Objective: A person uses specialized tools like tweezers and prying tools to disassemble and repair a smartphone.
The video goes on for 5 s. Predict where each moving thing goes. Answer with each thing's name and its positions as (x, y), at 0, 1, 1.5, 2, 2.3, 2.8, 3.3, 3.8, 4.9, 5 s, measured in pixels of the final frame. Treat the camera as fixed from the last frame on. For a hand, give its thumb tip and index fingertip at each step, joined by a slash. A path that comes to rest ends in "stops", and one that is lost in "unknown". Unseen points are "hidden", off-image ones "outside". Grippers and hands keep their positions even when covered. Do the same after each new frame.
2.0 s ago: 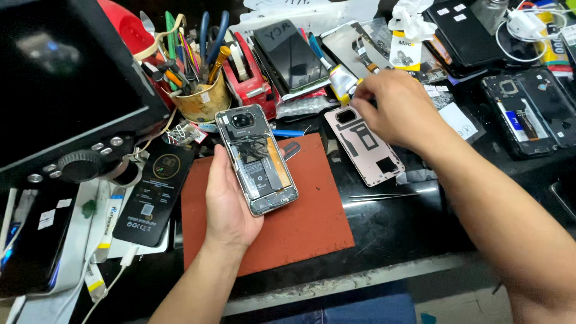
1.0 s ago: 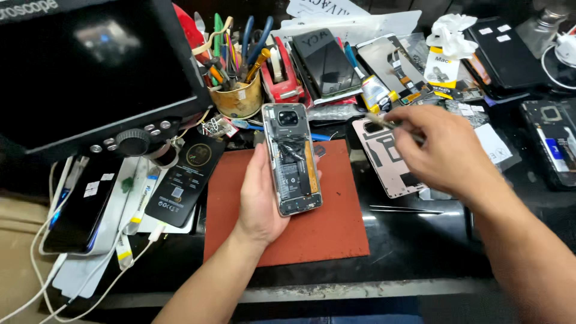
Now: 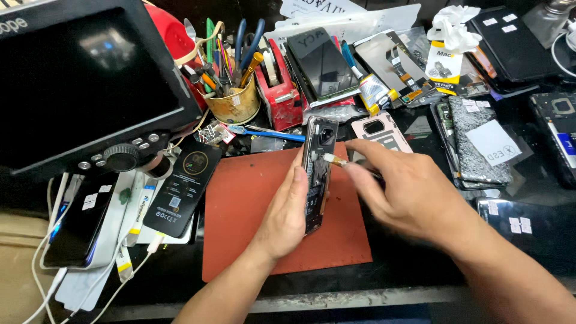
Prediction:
smartphone with exposed internals: (317, 176) (316, 173) (318, 174) (313, 174) (313, 177) (322, 176) (318, 174) (311, 174) (301, 173) (301, 174)
pen-shaped metal scraping tool: (353, 167) (356, 164) (353, 162) (359, 162) (359, 164) (354, 168) (362, 167) (356, 166) (364, 170) (364, 169)
left hand: (299, 169)/(314, 139) (293, 161)/(320, 137) (296, 162)/(320, 137) (278, 155)/(321, 149) (280, 160)/(323, 148) (307, 175)/(324, 143) (301, 167)/(319, 138) (292, 164)/(316, 137) (260, 156)/(311, 148) (262, 157)/(311, 146)
right hand: (351, 174)/(344, 149) (352, 172)/(349, 157) (358, 166)/(352, 164) (357, 166)/(354, 156) (357, 166)/(353, 157) (360, 175)/(357, 172) (352, 175)/(360, 146) (354, 173)/(351, 149) (362, 170)/(358, 157) (361, 169)/(359, 156)

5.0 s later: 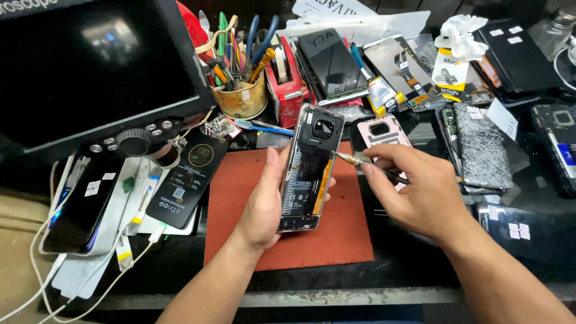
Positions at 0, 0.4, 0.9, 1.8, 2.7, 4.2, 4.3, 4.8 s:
smartphone with exposed internals: (309, 169) (325, 168) (315, 170) (314, 170) (309, 171) (314, 172) stops
pen-shaped metal scraping tool: (371, 167) (360, 167) (361, 167) (363, 169) (375, 159) (372, 161) (364, 157) (373, 161)
left hand: (272, 150)/(319, 142) (309, 171)/(328, 138) (293, 157)/(319, 135) (285, 154)/(317, 137) (262, 148)/(317, 146) (294, 159)/(324, 139) stops
right hand: (368, 167)/(366, 155) (369, 170)/(361, 160) (358, 174)/(358, 154) (351, 179)/(356, 149) (374, 162)/(374, 149) (365, 171)/(367, 145) (373, 160)/(371, 140) (364, 169)/(365, 149)

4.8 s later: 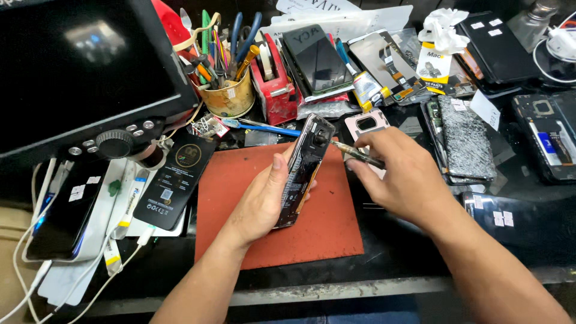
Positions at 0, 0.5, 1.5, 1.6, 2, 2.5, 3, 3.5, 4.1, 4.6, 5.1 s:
smartphone with exposed internals: (303, 171) (297, 170) (306, 175) (306, 175) (307, 176) (306, 177) (305, 176) (305, 175) (294, 170) (285, 165) (285, 164)
pen-shaped metal scraping tool: (362, 156) (366, 153) (362, 157) (361, 157) (361, 160) (358, 160) (358, 160) (359, 159) (373, 145) (350, 130) (391, 138)
left hand: (280, 153)/(310, 138) (260, 146)/(305, 136) (281, 160)/(315, 142) (282, 159)/(313, 142) (285, 159)/(315, 144) (281, 156)/(315, 147) (283, 155)/(314, 145) (282, 157)/(311, 145) (260, 146)/(299, 136) (243, 142)/(283, 128) (244, 141)/(284, 126)
right hand: (353, 164)/(353, 144) (361, 156)/(356, 144) (359, 161)/(353, 154) (356, 162)/(350, 153) (353, 166)/(351, 143) (357, 162)/(351, 145) (353, 162)/(354, 144) (353, 166)/(352, 147) (369, 148)/(362, 135) (358, 141)/(348, 128) (402, 147)/(388, 133)

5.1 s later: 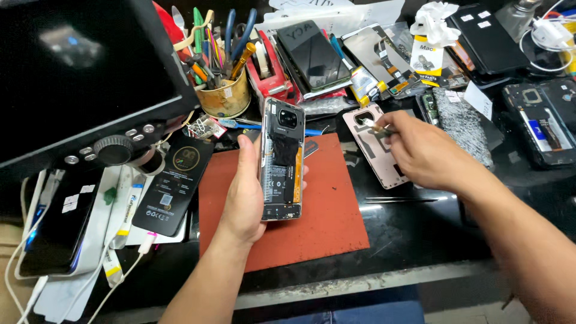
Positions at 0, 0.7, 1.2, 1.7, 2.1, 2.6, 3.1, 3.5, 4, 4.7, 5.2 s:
smartphone with exposed internals: (283, 160) (289, 166) (291, 165) (301, 168) (302, 168) (303, 168) (300, 166) (301, 165) (299, 164) (302, 172) (305, 174)
pen-shaped metal scraping tool: (385, 131) hidden hidden (353, 140) (343, 157) (343, 158) (339, 156) (340, 156) (336, 154) (353, 144) (354, 148)
left hand: (242, 138)/(280, 123) (252, 140)/(289, 128) (254, 139)/(293, 131) (281, 160)/(301, 135) (286, 162)/(306, 135) (291, 161)/(304, 129) (285, 155)/(301, 129) (286, 152)/(305, 129) (278, 149)/(302, 136) (278, 151)/(311, 145) (290, 156)/(308, 143)
right hand: (396, 139)/(381, 126) (388, 150)/(384, 148) (397, 131)/(391, 122) (355, 142)/(351, 136) (343, 158)/(337, 151) (338, 164)/(332, 137) (333, 164)/(329, 135) (329, 169)/(333, 124) (334, 161)/(325, 138) (349, 147)/(342, 137) (351, 154)/(346, 140)

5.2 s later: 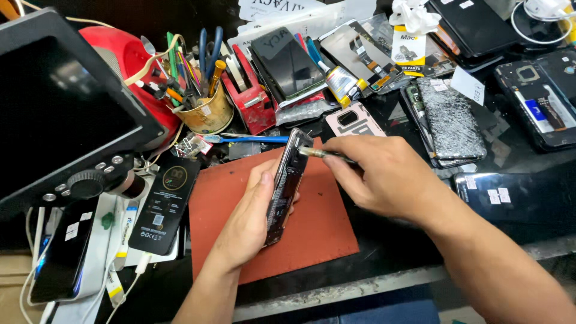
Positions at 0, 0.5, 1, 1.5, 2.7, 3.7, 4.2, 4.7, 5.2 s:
left hand: (266, 173)/(290, 154) (262, 170)/(289, 156) (266, 171)/(292, 155) (265, 171)/(293, 159) (267, 169)/(291, 152) (259, 166)/(301, 166) (259, 169)/(294, 157) stops
right hand: (331, 164)/(324, 149) (329, 157)/(326, 151) (327, 161)/(323, 148) (319, 166)/(323, 139) (323, 163)/(325, 150) (330, 159)/(326, 148) (332, 163)/(323, 155) (329, 161)/(321, 154) (328, 160)/(325, 152)

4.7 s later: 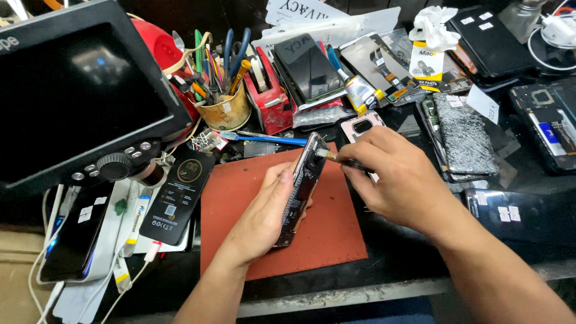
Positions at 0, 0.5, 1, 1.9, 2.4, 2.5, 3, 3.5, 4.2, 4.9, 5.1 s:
left hand: (287, 171)/(307, 162) (281, 167)/(308, 163) (283, 168)/(312, 163) (285, 169)/(312, 162) (285, 169)/(311, 159) (284, 168)/(310, 160) (285, 169)/(313, 162) (283, 167)/(307, 160) (280, 170)/(312, 166) (290, 175)/(315, 185) (287, 174)/(311, 168)
right hand: (347, 165)/(341, 158) (347, 164)/(344, 156) (345, 165)/(342, 157) (338, 170)/(343, 144) (348, 161)/(342, 147) (347, 166)/(340, 149) (344, 170)/(342, 148) (346, 167)/(336, 156) (353, 160)/(350, 147) (343, 168)/(347, 130) (346, 165)/(346, 140)

